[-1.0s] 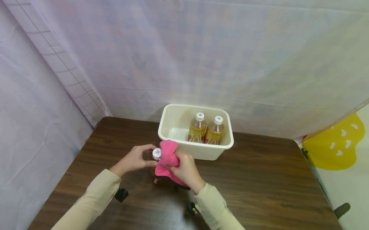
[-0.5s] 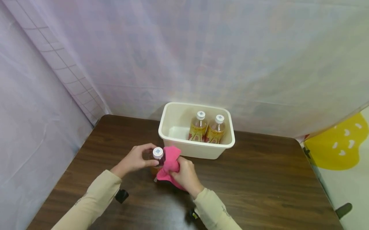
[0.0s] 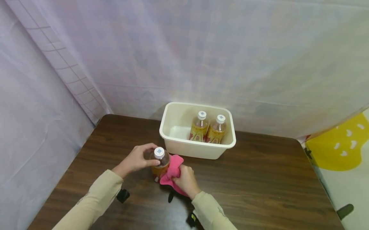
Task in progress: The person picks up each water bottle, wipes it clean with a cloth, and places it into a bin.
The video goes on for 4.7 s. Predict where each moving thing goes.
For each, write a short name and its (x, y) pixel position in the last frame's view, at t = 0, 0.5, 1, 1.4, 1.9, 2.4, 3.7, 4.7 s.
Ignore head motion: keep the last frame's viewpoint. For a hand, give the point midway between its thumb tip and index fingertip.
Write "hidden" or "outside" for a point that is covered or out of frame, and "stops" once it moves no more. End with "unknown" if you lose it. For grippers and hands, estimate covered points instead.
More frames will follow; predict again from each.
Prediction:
pink cleaning cloth: (172, 173) (171, 166) (170, 164) (172, 170) (173, 174) (167, 162) (173, 175) (237, 194)
right hand: (180, 173) (177, 165) (176, 164) (179, 169) (181, 174) (175, 160) (181, 175) (244, 191)

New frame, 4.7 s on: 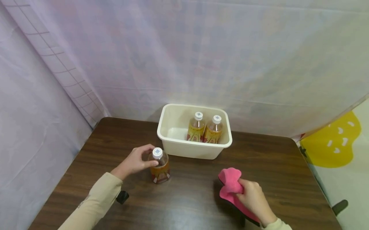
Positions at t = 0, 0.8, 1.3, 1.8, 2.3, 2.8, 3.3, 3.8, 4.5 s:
amber drink bottle with white cap: (160, 166) (161, 166) (161, 166) (161, 165) (161, 164) (161, 164) (161, 165) (160, 160) (163, 120)
pink cleaning cloth: (234, 192) (237, 193) (239, 191) stops
left hand: (165, 156) (165, 156) (166, 155) (166, 154) (166, 154) (166, 154) (167, 154) (164, 150) (167, 109)
right hand: (241, 189) (237, 190) (237, 190) (243, 172) (239, 145) (229, 144) stops

